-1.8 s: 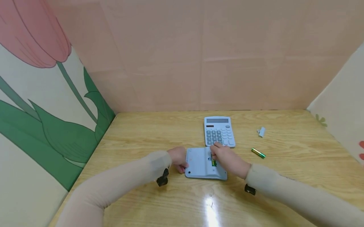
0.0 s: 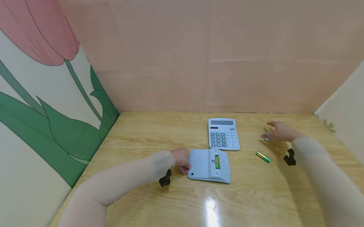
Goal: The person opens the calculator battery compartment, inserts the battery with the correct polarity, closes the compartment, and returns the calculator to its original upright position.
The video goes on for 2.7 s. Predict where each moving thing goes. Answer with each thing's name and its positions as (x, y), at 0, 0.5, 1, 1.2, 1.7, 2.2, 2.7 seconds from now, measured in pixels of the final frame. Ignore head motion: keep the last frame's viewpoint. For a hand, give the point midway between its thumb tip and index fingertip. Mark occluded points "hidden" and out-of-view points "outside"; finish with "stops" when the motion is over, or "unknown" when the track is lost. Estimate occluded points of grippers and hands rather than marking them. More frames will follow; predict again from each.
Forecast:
small light blue battery cover: (266, 137) (267, 134) (267, 135) (267, 135) (262, 133) (243, 134) (224, 150)
right hand: (270, 129) (270, 133) (271, 135) (271, 136) (266, 134) (246, 135) (228, 151)

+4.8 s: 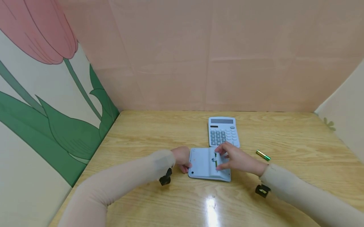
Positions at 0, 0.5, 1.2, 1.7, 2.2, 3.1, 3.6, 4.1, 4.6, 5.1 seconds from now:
right hand: (223, 161) (222, 160) (222, 160) (221, 161) (221, 158) (221, 154) (221, 154) (233, 156) (230, 154) (230, 154)

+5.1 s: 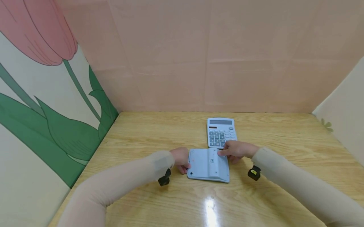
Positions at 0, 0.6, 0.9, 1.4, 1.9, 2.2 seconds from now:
left hand: (196, 167) (195, 173) (196, 175) (198, 175) (198, 175) (198, 172)

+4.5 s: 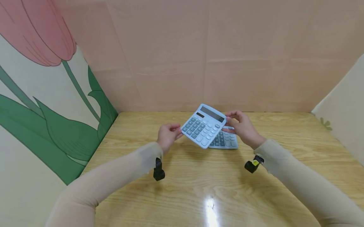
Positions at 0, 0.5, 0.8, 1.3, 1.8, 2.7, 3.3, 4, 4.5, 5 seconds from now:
light blue calculator: (204, 126) (204, 128) (203, 128) (200, 128) (193, 125) (184, 125) (183, 127) stops
left hand: (188, 128) (189, 130) (188, 131) (186, 132) (181, 131) (176, 135) (176, 137) stops
right hand: (233, 117) (232, 118) (232, 120) (228, 119) (222, 115) (212, 111) (210, 112) unknown

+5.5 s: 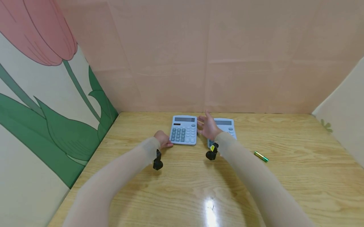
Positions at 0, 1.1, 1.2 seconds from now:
left hand: (175, 140) (195, 117) (199, 115)
right hand: (209, 113) (222, 108) (228, 108)

